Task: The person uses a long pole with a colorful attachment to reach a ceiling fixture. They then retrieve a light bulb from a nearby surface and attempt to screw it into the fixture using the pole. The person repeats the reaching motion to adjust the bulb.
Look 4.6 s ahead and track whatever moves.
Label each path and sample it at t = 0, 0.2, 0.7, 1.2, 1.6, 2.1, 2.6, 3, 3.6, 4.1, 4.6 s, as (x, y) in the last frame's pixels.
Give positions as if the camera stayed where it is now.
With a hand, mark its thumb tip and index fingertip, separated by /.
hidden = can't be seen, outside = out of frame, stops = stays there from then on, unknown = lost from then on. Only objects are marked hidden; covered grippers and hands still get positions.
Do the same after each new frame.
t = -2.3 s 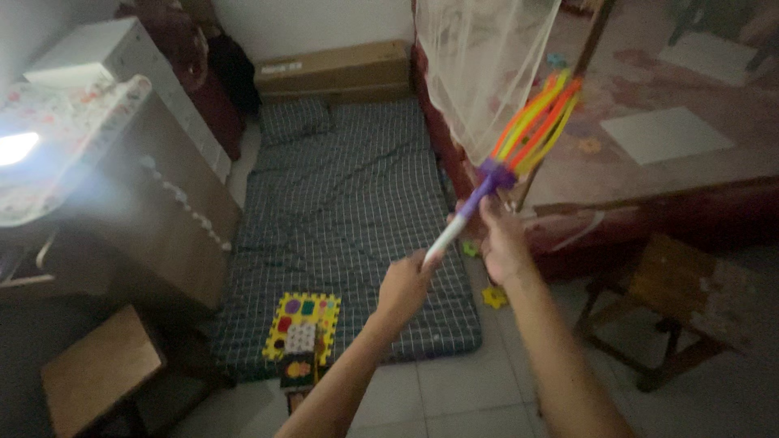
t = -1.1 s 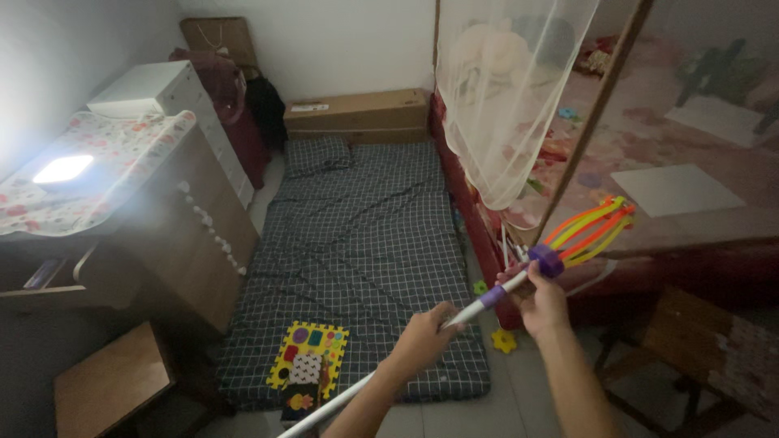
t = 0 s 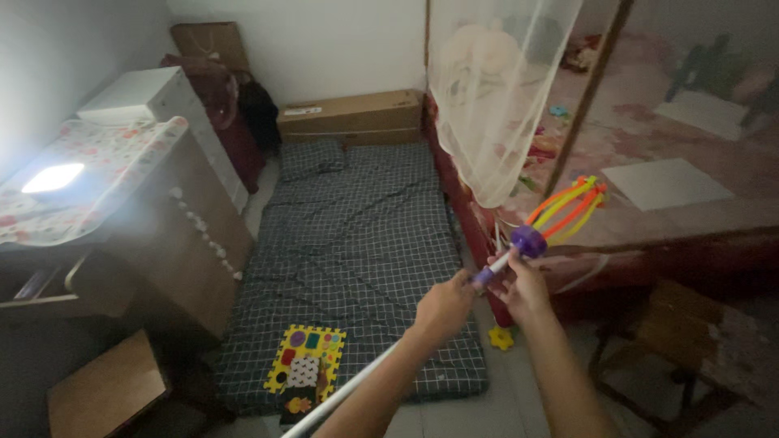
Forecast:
telescopic bulb-changer pole with colorful claw: (483, 277) (481, 274) (477, 278) (472, 279) (467, 278) (460, 276) (412, 292) (459, 266) (459, 271) (466, 276) (486, 290)
left hand: (477, 283)/(468, 280) (476, 277)/(467, 273) (474, 280)/(462, 275) (466, 283)/(457, 277) (459, 283)/(453, 279) (457, 283)/(447, 281) (407, 299)/(400, 300) (455, 280)/(450, 269) (459, 278)/(449, 282) (470, 281)/(457, 280) (482, 294)/(470, 311)
right hand: (516, 252)/(503, 255) (523, 242)/(510, 247) (528, 242)/(515, 249) (516, 248)/(507, 250) (524, 237)/(519, 236) (499, 237)/(494, 248) (558, 224)/(544, 233) (457, 258)/(448, 266) (527, 231)/(519, 227) (568, 217)/(555, 225) (595, 243)/(574, 250)

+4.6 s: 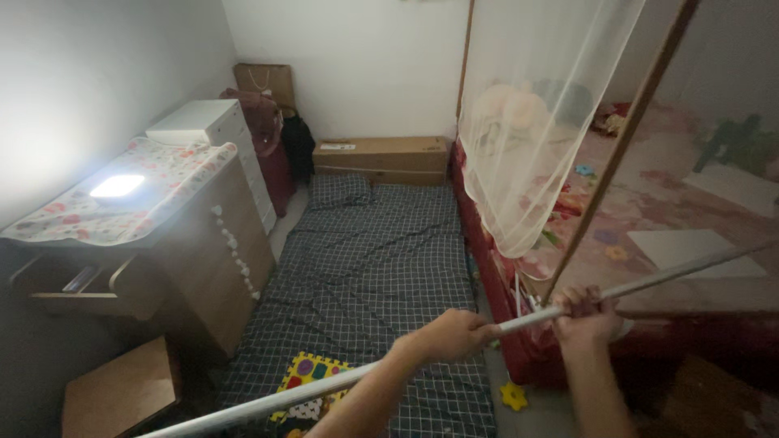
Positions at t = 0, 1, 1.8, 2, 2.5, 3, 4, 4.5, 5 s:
telescopic bulb-changer pole with colorful claw: (502, 328) (508, 324) (518, 321) (531, 322) (538, 338) (528, 324) (530, 320) (537, 304) (611, 172)
left hand: (497, 330)/(484, 346) (520, 342)/(491, 338) (520, 334)/(516, 318) (531, 337)/(529, 323) (536, 360)/(526, 347) (523, 330)/(516, 334) (500, 327)/(488, 338) (520, 304)/(515, 303) (595, 190)/(584, 188)
right hand: (616, 295)/(594, 299) (631, 298)/(593, 310) (620, 275)/(605, 278) (639, 268)/(617, 270) (603, 253)/(603, 279) (662, 270)/(628, 286) (707, 288)/(656, 295) (711, 281)/(670, 282) (702, 95)/(698, 90)

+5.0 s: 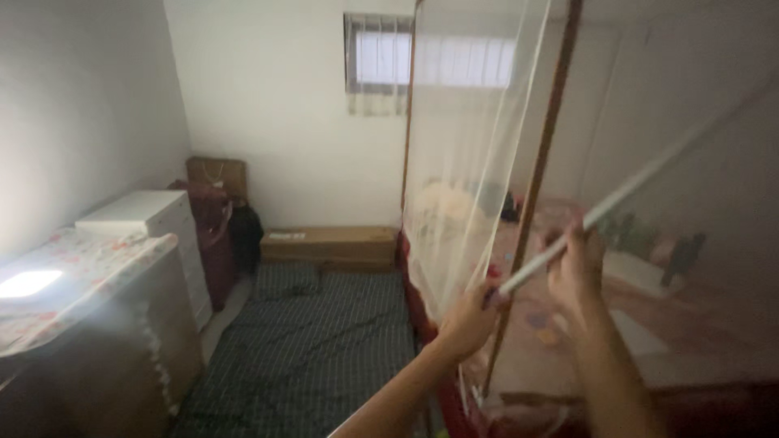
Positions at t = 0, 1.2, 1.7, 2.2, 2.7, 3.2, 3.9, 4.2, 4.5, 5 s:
telescopic bulb-changer pole with colorful claw: (516, 280) outside outside outside outside outside outside outside outside outside
left hand: (503, 296)/(497, 292) outside/(617, 16) outside outside outside outside outside outside outside outside
right hand: (572, 225)/(571, 221) outside outside outside outside outside outside outside outside outside

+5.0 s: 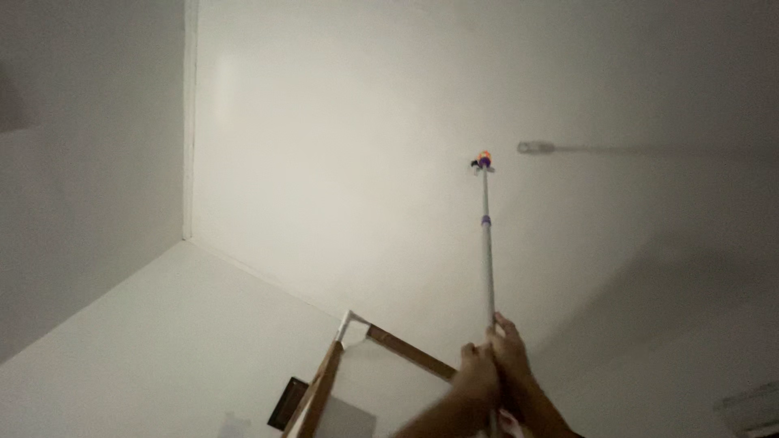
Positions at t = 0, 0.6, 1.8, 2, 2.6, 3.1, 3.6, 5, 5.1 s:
telescopic bulb-changer pole with colorful claw: (488, 262) (482, 271) (480, 268) (484, 255) (491, 268) (505, 271) (498, 267) (506, 264) (507, 264)
left hand: (496, 358)/(480, 356) (484, 333)/(487, 341) (484, 328)/(476, 322) (501, 336)/(478, 326) (500, 321)/(488, 316) (509, 332)/(500, 321) (517, 361)/(516, 380) (517, 341)/(518, 353) (509, 336)/(517, 350)
right hand: (492, 326)/(494, 314) (488, 316)/(485, 312) (488, 309)/(486, 300) (492, 300)/(487, 304) (510, 329)/(492, 349) (525, 324)/(522, 325) (503, 324)/(509, 307) (510, 303)/(513, 291) (509, 301)/(509, 292)

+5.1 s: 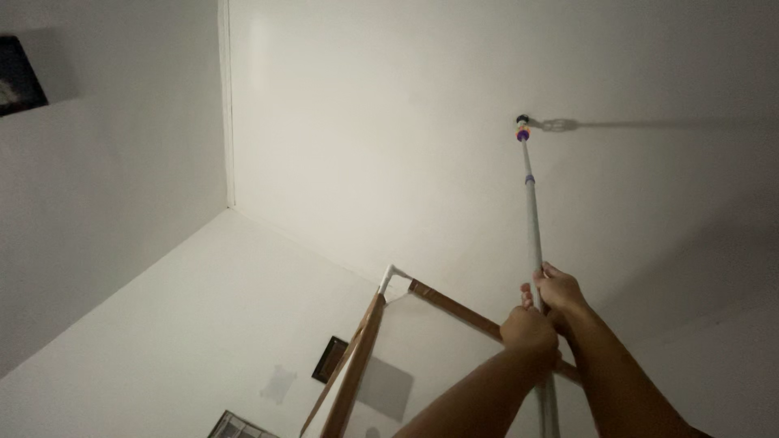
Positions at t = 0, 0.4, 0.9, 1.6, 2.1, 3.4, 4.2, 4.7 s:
telescopic bulb-changer pole with colorful claw: (536, 237) (523, 252) (518, 247) (511, 255) (512, 259) (517, 269) (515, 256) (517, 258)
left hand: (534, 308)/(541, 322) (519, 309)/(523, 326) (526, 313)/(518, 318) (502, 306)/(505, 313) (516, 330)/(503, 320) (509, 327)/(510, 321) (512, 336)/(506, 322) (515, 332)/(509, 328)
right hand: (536, 274)/(536, 265) (537, 273)/(543, 268) (523, 290)/(531, 271) (528, 323)/(509, 328) (518, 326)/(502, 328) (519, 343)/(518, 328) (516, 339)/(515, 331) (525, 332)/(511, 331)

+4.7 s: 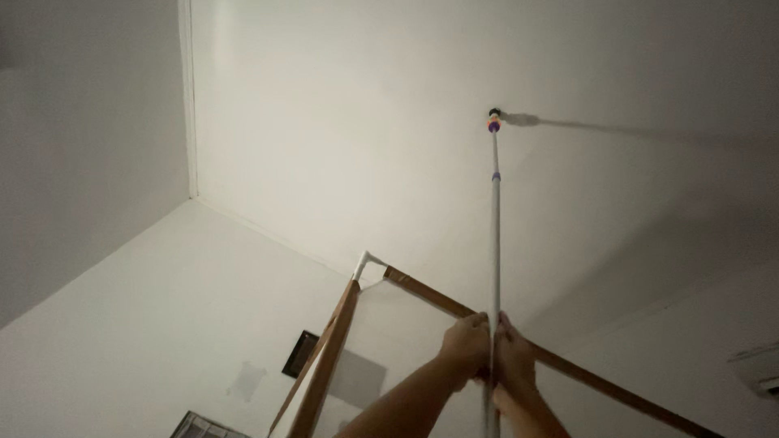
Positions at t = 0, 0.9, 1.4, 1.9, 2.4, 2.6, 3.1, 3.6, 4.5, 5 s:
telescopic bulb-changer pole with colorful claw: (495, 249) (490, 245) (491, 247) (490, 252) (492, 267) (493, 286) (485, 301) (483, 286) (489, 273) (486, 271)
left hand: (492, 327)/(487, 323) (502, 387)/(497, 387) (490, 368)/(488, 382) (511, 363)/(482, 366) (489, 354)/(493, 357) (499, 379)/(482, 377) (487, 383)/(466, 378) (480, 375)/(478, 393) (470, 372)/(470, 393) (477, 351)/(474, 348)
right hand: (503, 327)/(489, 326) (475, 364)/(483, 381) (481, 345)/(493, 360) (476, 354)/(491, 357) (497, 354)/(498, 348) (493, 353)/(489, 344) (484, 353)/(487, 345) (476, 361)/(482, 351) (477, 360)/(490, 342) (477, 358)/(483, 343)

